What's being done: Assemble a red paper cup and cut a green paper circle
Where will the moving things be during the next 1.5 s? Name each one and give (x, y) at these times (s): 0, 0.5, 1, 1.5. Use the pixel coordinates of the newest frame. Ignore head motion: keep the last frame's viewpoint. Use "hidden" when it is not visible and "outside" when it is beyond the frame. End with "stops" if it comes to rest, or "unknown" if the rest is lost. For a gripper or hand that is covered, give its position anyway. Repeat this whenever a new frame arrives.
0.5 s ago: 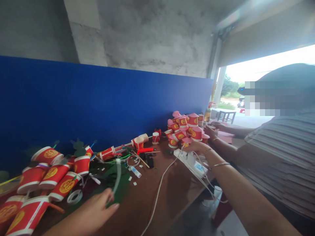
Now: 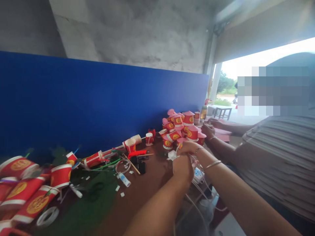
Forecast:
white charging cable: (193, 202) (192, 190) (192, 190) (192, 188)

